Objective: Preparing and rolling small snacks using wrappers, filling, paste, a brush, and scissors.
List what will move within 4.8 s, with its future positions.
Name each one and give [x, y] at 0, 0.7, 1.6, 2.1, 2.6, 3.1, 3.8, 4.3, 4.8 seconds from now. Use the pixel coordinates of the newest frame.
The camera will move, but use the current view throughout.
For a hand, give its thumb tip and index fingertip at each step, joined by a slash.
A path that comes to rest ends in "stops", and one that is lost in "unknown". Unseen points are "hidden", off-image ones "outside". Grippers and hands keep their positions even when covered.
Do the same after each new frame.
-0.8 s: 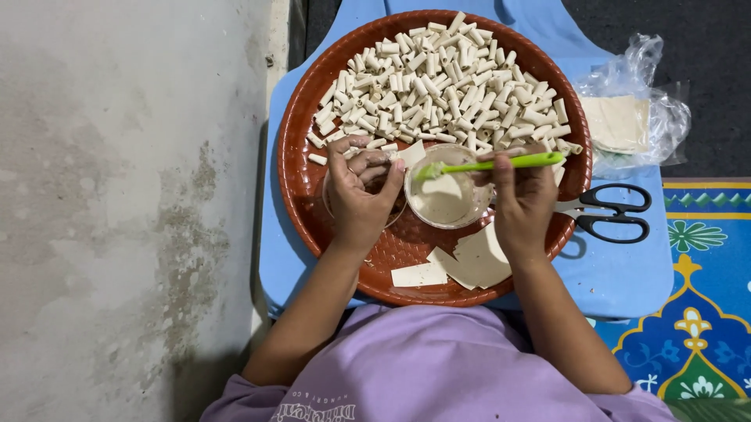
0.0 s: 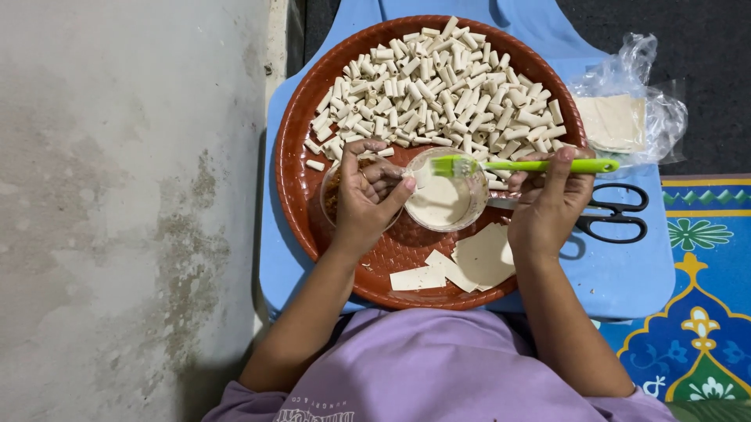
lime green pastry brush: [526, 165] [537, 173] [529, 168] [544, 170] [545, 173] [530, 169] [506, 173] stops
left hand: [410, 179]/[379, 147] [412, 180]/[384, 145] [414, 182]/[389, 146] [414, 183]/[389, 149] [414, 183]/[390, 148] [414, 180]/[391, 149] [415, 186]/[387, 150] [420, 190]/[388, 147] [423, 187]/[392, 148]
right hand: [574, 154]/[565, 157] [596, 160]/[579, 163] [569, 152]/[559, 158] [592, 160]/[582, 163] [600, 166]/[581, 167] [568, 156]/[557, 162] [435, 192]/[431, 191] [438, 189]/[437, 189] [442, 192]/[441, 193]

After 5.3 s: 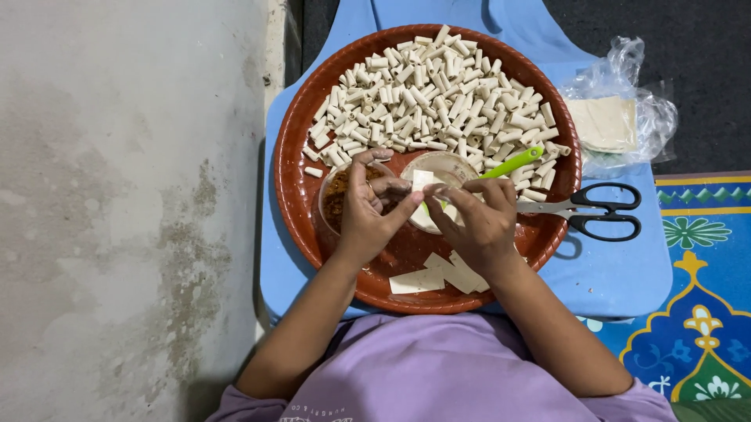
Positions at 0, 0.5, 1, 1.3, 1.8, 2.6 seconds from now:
left hand: [419, 194]/[384, 151] [420, 194]/[380, 157] [423, 198]/[381, 165] [421, 203]/[382, 167] [428, 199]/[382, 161] [423, 201]/[375, 161]
right hand: [434, 190]/[440, 185] [437, 191]/[448, 188] [424, 198]/[425, 192] [422, 197]/[426, 192] [426, 196]/[428, 187] [431, 208]/[435, 193]

